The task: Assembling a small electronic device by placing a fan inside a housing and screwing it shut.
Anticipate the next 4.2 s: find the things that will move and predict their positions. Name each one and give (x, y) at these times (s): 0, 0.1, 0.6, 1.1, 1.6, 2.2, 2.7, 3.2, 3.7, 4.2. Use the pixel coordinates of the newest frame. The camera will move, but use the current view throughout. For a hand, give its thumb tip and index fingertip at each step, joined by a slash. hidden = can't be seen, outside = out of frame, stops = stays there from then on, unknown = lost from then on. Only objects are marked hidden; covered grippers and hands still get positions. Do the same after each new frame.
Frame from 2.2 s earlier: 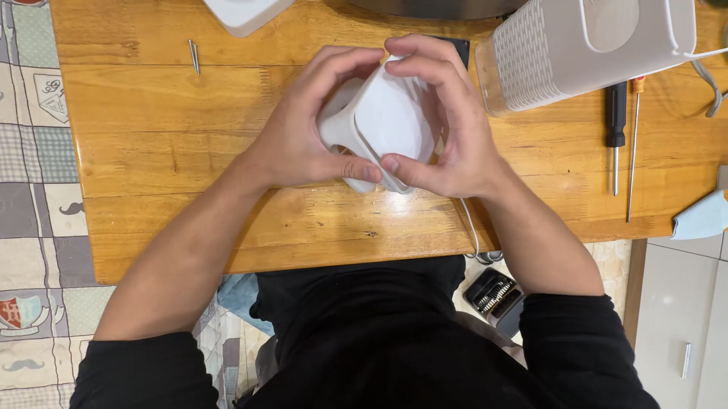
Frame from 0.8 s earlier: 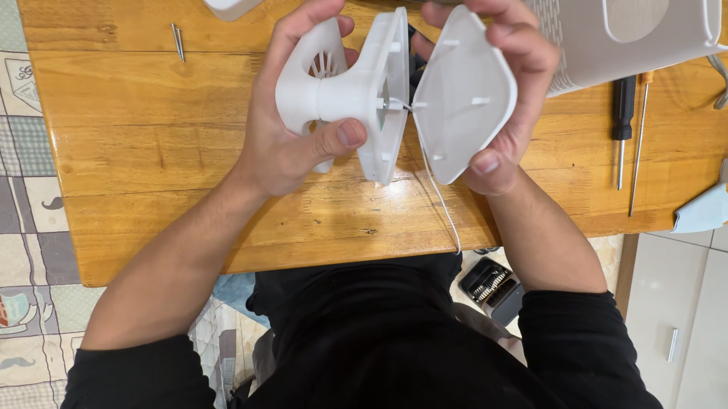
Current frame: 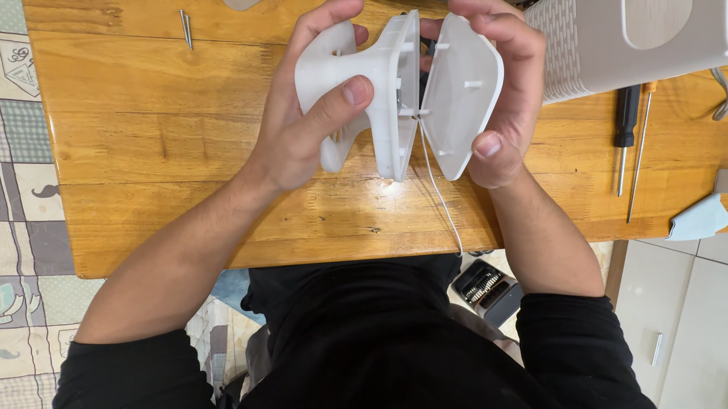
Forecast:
white plastic housing with grille: (358, 91) (358, 90) (364, 87) (367, 93) (366, 93) (368, 99) (369, 103) (368, 116) (314, 119) (334, 123)
flat white square lid: (461, 97) (460, 95) (445, 98) (441, 101) (431, 103) (418, 107) (422, 110) (418, 120) (384, 88) (335, 25)
white power cable: (440, 195) (440, 194) (440, 202) (443, 207) (443, 209) (449, 215) (456, 229) (461, 233) (482, 192) (512, 157)
left hand: (363, 90)/(356, 13) (362, 89)/(356, 13) (370, 94)/(358, 16) (385, 104)/(364, 21) (384, 106)/(364, 24) (384, 111)/(368, 23) (379, 118)/(361, 31) (384, 136)/(370, 38) (289, 106)/outside (205, 17)/outside
right hand: (480, 140)/(481, 28) (481, 141)/(481, 26) (463, 143)/(456, 32) (452, 148)/(452, 39) (438, 146)/(438, 43) (424, 154)/(425, 48) (431, 163)/(427, 50) (420, 172)/(426, 72) (465, 123)/outside (410, 140)/(434, 42)

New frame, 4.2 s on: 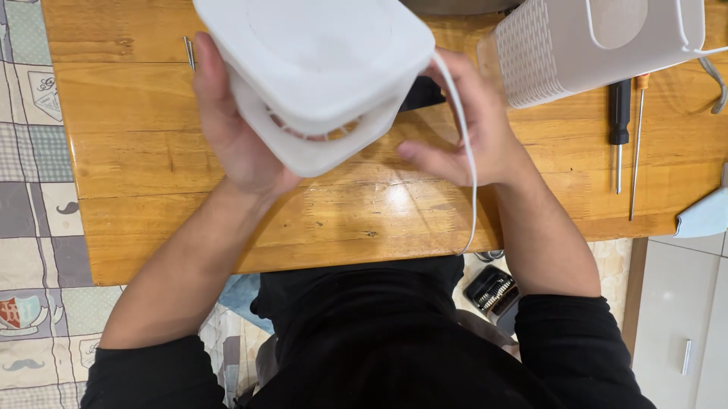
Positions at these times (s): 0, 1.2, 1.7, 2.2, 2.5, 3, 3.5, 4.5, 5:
white plastic housing with grille: (318, 131) (374, 68) (389, 110) (383, 108) (388, 109) (388, 109) (388, 109) (392, 122) (386, 118)
black square fan: (421, 93) (452, 126) (486, 114) (481, 106) (467, 120) (386, 100) (396, 110) (399, 103) (393, 105)
white power cable: (470, 153) (566, 149) (598, 160) (575, 185) stops
left hand: (198, 43)/outside (324, 67)/(366, 37) (345, 113)/(350, 69) (321, 105)/(336, 106) (402, 159)/(392, 88) (420, 176)/(349, 66) (410, 178)/(373, 45) (409, 161)/(376, 43) (375, 147)/(376, 50)
right hand: (397, 144)/(412, 53) (471, 98)/(471, 73) (503, 65)/(472, 61) (489, 79)/(458, 59) (476, 84)/(461, 75) (420, 147)/(425, 56) (433, 120)/(409, 72) (451, 88)/(423, 62) (439, 108)/(418, 87)

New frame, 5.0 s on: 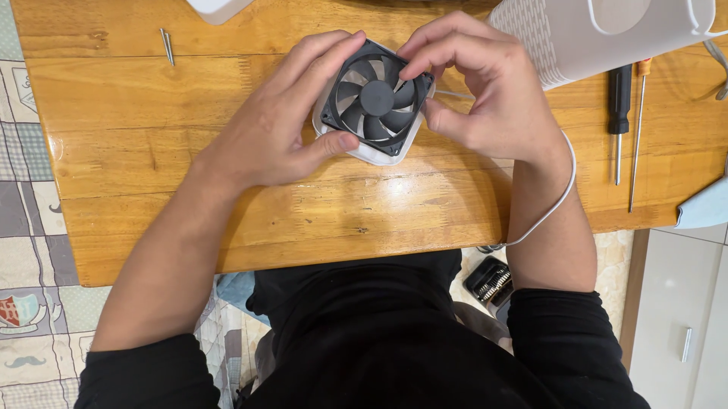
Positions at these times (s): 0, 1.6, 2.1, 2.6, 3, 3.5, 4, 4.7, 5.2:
white plastic housing with grille: (371, 111) (345, 141) (345, 141) (345, 141) (345, 141) hidden hidden hidden (370, 148)
black square fan: (377, 98) (348, 137) (348, 137) (348, 137) (348, 137) hidden hidden hidden hidden
white cover with vented cone: (218, 9) (218, 9) (225, 15) (237, 25) (344, 98) (366, 133) (360, 133) (360, 125) (377, 85)
white power cable: (572, 180) (572, 180) (572, 180) (572, 180) (572, 180) (572, 180) (572, 180) (572, 180) (440, 204)
left hand: (361, 142)/(361, 38) (158, 22)/(168, 29) unknown
right hand: (429, 99)/(406, 78) (428, 109)/(393, 62) (426, 175)/(430, 157) (435, 217)/(409, 186) (466, 181)/(484, 117) (407, 183)/(414, 87) (401, 161)/(399, 103) (397, 155)/(390, 95) (405, 148)/(425, 64)

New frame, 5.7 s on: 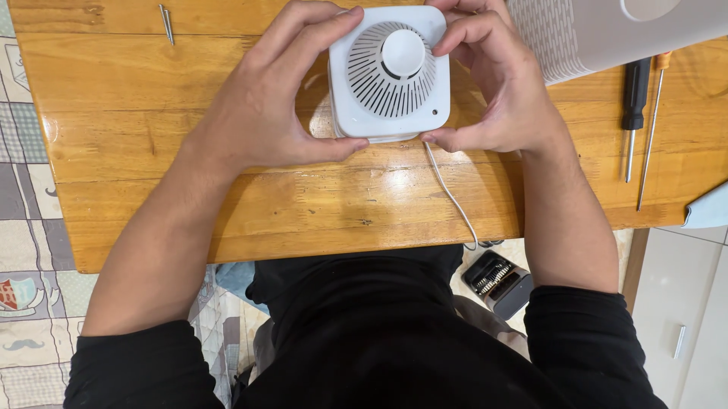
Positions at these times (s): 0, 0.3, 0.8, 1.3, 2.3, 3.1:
white plastic housing with grille: (381, 137) (381, 140) (342, 151) (332, 116) (382, 137) (382, 136)
white cover with vented cone: (390, 70) (390, 74) (380, 90) (385, 64) stops
white power cable: (449, 195) (450, 195) (390, 223) (370, 213) stops
left hand: (369, 140)/(358, 17) (370, 144)/(356, 18) (323, 117)/(360, 49) (357, 145)/(346, 1) (371, 135)/(352, 2) (370, 139)/(367, 23)
right hand: (424, 136)/(441, 54) (422, 139)/(438, 58) (417, 148)/(435, 101) (426, 126)/(444, 77) (415, 143)/(445, 36) (429, 139)/(444, 39)

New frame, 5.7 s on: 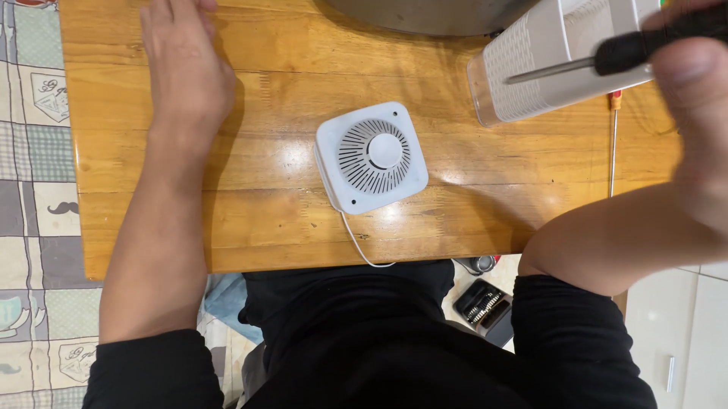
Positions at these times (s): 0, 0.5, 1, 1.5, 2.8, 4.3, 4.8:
black-handled screwdriver: hidden hidden (477, 35) (472, 59) (445, 63) (441, 58) (450, 56)
long silver screw: hidden hidden (400, 79) (407, 97) hidden (398, 111) (399, 110)
left hand: (188, 43)/(205, 15) (391, 18)/(400, 20) (399, 80)/(390, 66) (409, 99)/(397, 85) (400, 106)/(401, 93) (392, 101)/(397, 93) (391, 107)/(393, 97)

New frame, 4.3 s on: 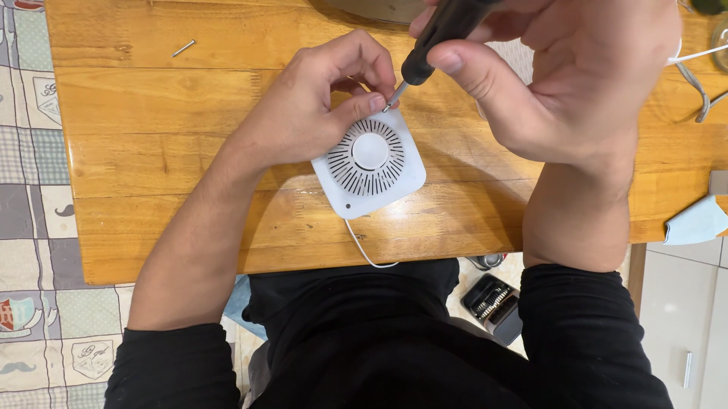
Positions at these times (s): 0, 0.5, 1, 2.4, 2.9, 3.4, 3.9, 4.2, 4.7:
black-handled screwdriver: (427, 52) (433, 50) (438, 41) (420, 79) (415, 75) (422, 75) (420, 78) (423, 65) (416, 76)
left hand: (383, 98)/(387, 89) (383, 104)/(384, 94) (384, 104)/(378, 97) (382, 115)/(364, 100) (384, 112)/(364, 102) (381, 107)/(365, 109) (377, 107)/(366, 109) stops
right hand: (435, 38)/outside (464, 31)/outside (428, 3)/(453, 17) (406, 89)/(428, 37) (389, 100)/(436, 39) (431, 71)/(459, 22) (396, 104)/(444, 40) (387, 89)/(445, 17) (412, 92)/(434, 31)

